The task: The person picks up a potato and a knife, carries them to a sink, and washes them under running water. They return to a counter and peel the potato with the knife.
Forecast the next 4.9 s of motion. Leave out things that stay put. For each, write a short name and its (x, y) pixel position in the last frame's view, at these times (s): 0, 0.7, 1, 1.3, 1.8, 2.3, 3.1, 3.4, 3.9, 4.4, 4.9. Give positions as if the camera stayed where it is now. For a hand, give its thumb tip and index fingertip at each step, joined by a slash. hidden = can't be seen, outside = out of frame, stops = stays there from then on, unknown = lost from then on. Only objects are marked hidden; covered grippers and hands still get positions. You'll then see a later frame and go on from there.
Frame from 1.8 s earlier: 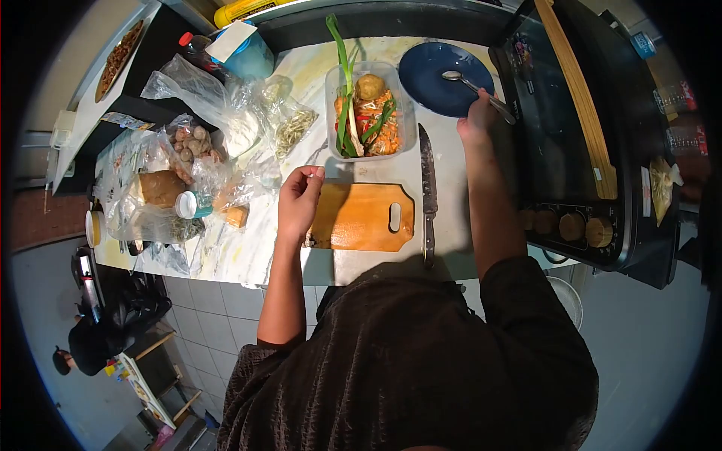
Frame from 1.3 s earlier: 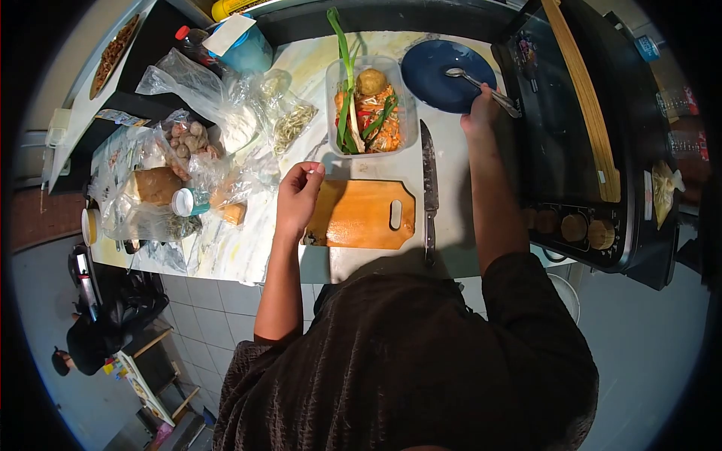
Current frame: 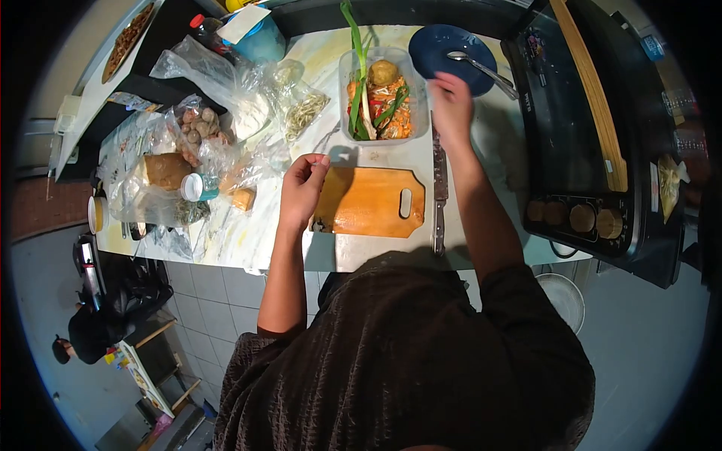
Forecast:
yellow-brown potato: (384, 73) (365, 71) (348, 164) (333, 231) (308, 225) (287, 229) (346, 246) (362, 251) (352, 270) (299, 302) (290, 348)
long kitchen knife: (440, 183) (440, 183) (440, 183) (440, 183) (440, 183) (442, 183) (476, 187) (459, 183) (436, 186) (444, 219) (455, 295)
left hand: (326, 157)/(327, 159) (269, 211)/(274, 211) (301, 198)/(301, 189) (357, 215)/(356, 180) (339, 206)/(337, 180) (320, 214)/(317, 193) (352, 210)/(343, 193) (360, 221)/(346, 204) (354, 250)/(334, 237) (323, 265)/(307, 246) (321, 309)/(307, 291)
right hand: (433, 82)/(437, 77) (381, 72)/(392, 46) (375, 146)/(389, 115) (364, 220)/(357, 178) (429, 218)/(437, 204) (435, 219)/(447, 219) (469, 235)/(472, 238) (459, 233)/(461, 246) (443, 232)/(454, 245) (425, 272)/(429, 280) (413, 330)/(413, 338)

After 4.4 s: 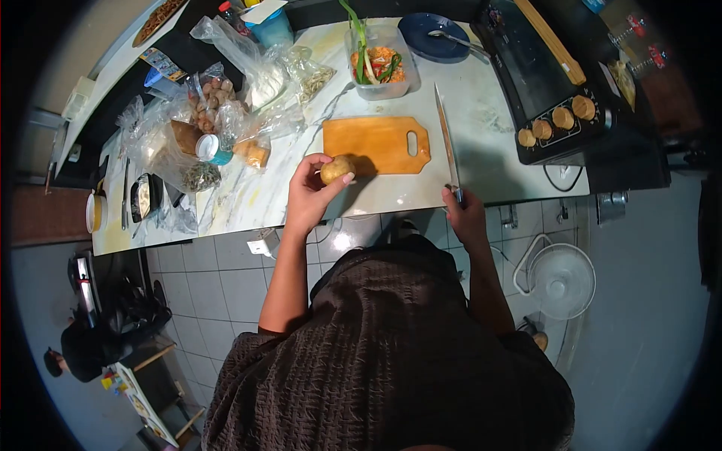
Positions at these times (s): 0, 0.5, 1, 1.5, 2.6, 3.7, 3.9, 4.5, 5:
yellow-brown potato: (336, 170) (338, 219) (378, 333) (298, 439) outside outside outside outside outside
long kitchen knife: (449, 149) (424, 269) (459, 409) outside outside outside outside outside outside
left hand: (348, 176)/(332, 158) (348, 226)/(332, 207) (389, 337)/(369, 327) (305, 439)/(290, 440) outside outside outside outside outside
right hand: (444, 189)/(448, 203) (445, 246)/(446, 261) (447, 320)/(458, 325) (332, 418)/(346, 413) outside outside outside outside (143, 442)/(146, 442)

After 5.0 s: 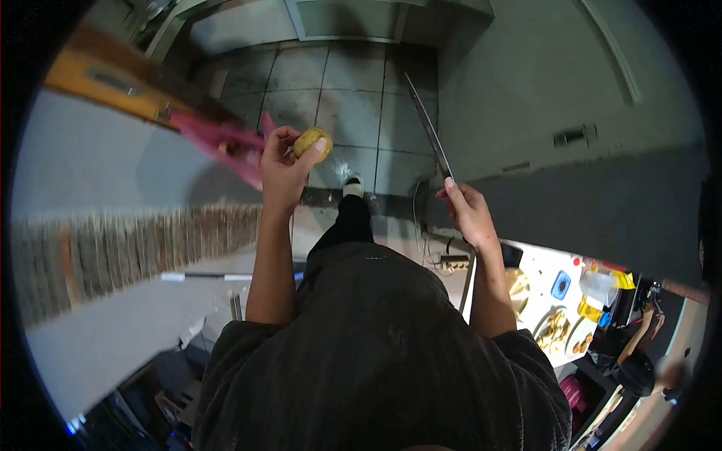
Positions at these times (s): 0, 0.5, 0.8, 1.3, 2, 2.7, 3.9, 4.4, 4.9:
yellow-brown potato: (312, 144) (271, 21) (226, 23) (171, 42) (127, 81) (117, 100) stops
long kitchen knife: (433, 140) (379, 1) outside outside (147, 22) (109, 51) (122, 54) (122, 67) (125, 59)
left hand: (319, 140)/(301, 131) (271, 4)/(262, 8) (225, 4)/(219, 12) (161, 29)/(161, 38) (116, 71)/(117, 78) (113, 87)/(106, 98) (108, 94)/(100, 104) (111, 81)/(113, 83) (122, 62)/(125, 64)
right hand: (448, 177)/(441, 197) (388, 10)/(384, 30) outside outside (157, 14)/(165, 8) (116, 42)/(117, 39) (125, 49)/(125, 46) (127, 59)/(130, 56) (132, 51)/(135, 49)

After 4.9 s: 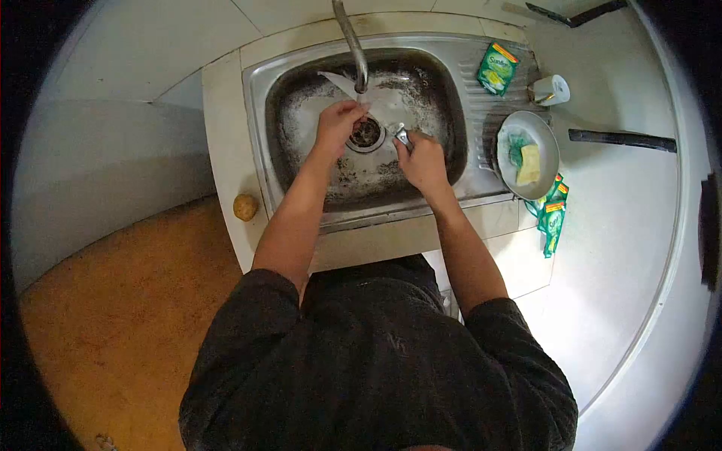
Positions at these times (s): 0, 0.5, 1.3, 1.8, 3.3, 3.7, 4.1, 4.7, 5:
long kitchen knife: (376, 113) (359, 105) (350, 114) (357, 115) (417, 119) (412, 133) (409, 131) stops
yellow and green sponge: (526, 161) (526, 161) (526, 161) (526, 161) (420, 140) (435, 116) (430, 118) (411, 143) (412, 146)
left hand: (366, 103)/(363, 106) (357, 111)/(359, 113) (322, 147)/(319, 154) (334, 166)/(336, 164) (394, 165)/(394, 154) (391, 171)/(393, 166) (389, 172)/(393, 169) (387, 160)/(388, 154) (386, 165)/(384, 153)
right hand: (396, 139)/(405, 135) (377, 131)/(386, 127) (352, 123)/(340, 128) (353, 113)/(351, 124) (424, 125)/(412, 122) (430, 99)/(425, 100) (422, 104)/(420, 109) (428, 121)/(405, 124) (403, 132)/(397, 139)

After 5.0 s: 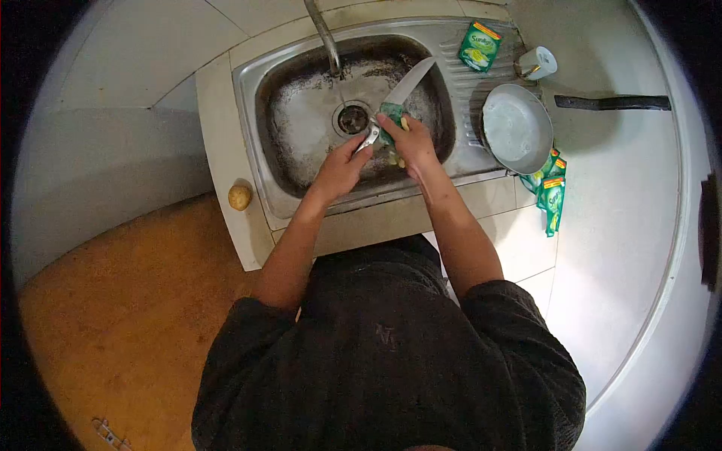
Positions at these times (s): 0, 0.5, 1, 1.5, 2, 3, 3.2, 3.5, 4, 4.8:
long kitchen knife: (389, 108) (375, 109) (380, 101) (376, 100) (391, 104) (385, 114) (385, 123) (386, 109) (393, 125) (406, 99)
yellow and green sponge: (394, 125) (416, 108) (404, 106) (407, 109) (392, 109) (402, 91) (417, 79) (382, 117) (427, 93) (393, 114)
left hand: (369, 146)/(369, 136) (361, 145)/(358, 139) (365, 140)/(367, 137) (362, 140)/(364, 137) (373, 145)/(374, 136) (368, 150)/(371, 145) (368, 161)/(372, 159) (370, 144)/(374, 140) (371, 154)/(375, 159) (377, 132)/(381, 147)
right hand: (383, 113)/(380, 121) (413, 98)/(414, 95) (411, 105)/(418, 100) (427, 102)/(415, 89) (390, 99)/(392, 98) (396, 79)/(394, 84) (413, 68)/(408, 74) (377, 103)/(379, 108) (424, 84)/(415, 93) (384, 102)/(381, 110)

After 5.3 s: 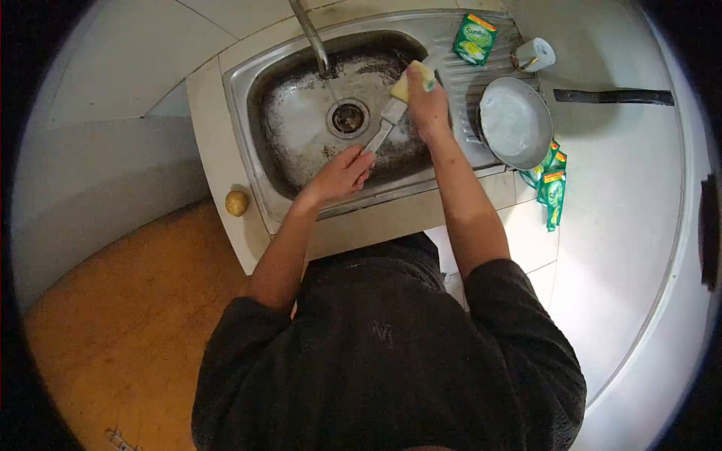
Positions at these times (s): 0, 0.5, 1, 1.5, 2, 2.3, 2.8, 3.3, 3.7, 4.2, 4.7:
long kitchen knife: (397, 106) (392, 96) (352, 38) (318, 100) (299, 115) (341, 88) (302, 111) (347, 82) (399, 63) (322, 84) (329, 99)
yellow and green sponge: (414, 82) (457, 89) (492, 124) stops
left hand: (372, 153)/(373, 161) (369, 124)/(361, 129) (343, 69)/(347, 85) (302, 117)/(309, 135) (286, 137)/(293, 146) (318, 119)/(312, 115) (283, 142)/(275, 133) (319, 111)/(308, 103) (363, 85)/(347, 79) (301, 115)/(295, 120) (305, 122)/(306, 130)
right hand: (408, 65)/(405, 74) (459, 73)/(466, 83) (510, 110)/(525, 108) (356, 71)/(356, 82) (316, 66)/(323, 73) (356, 63)/(359, 76) (329, 83)/(328, 94) (379, 57)/(379, 64) (439, 48)/(433, 53) (353, 60)/(344, 64) (342, 73)/(340, 80)

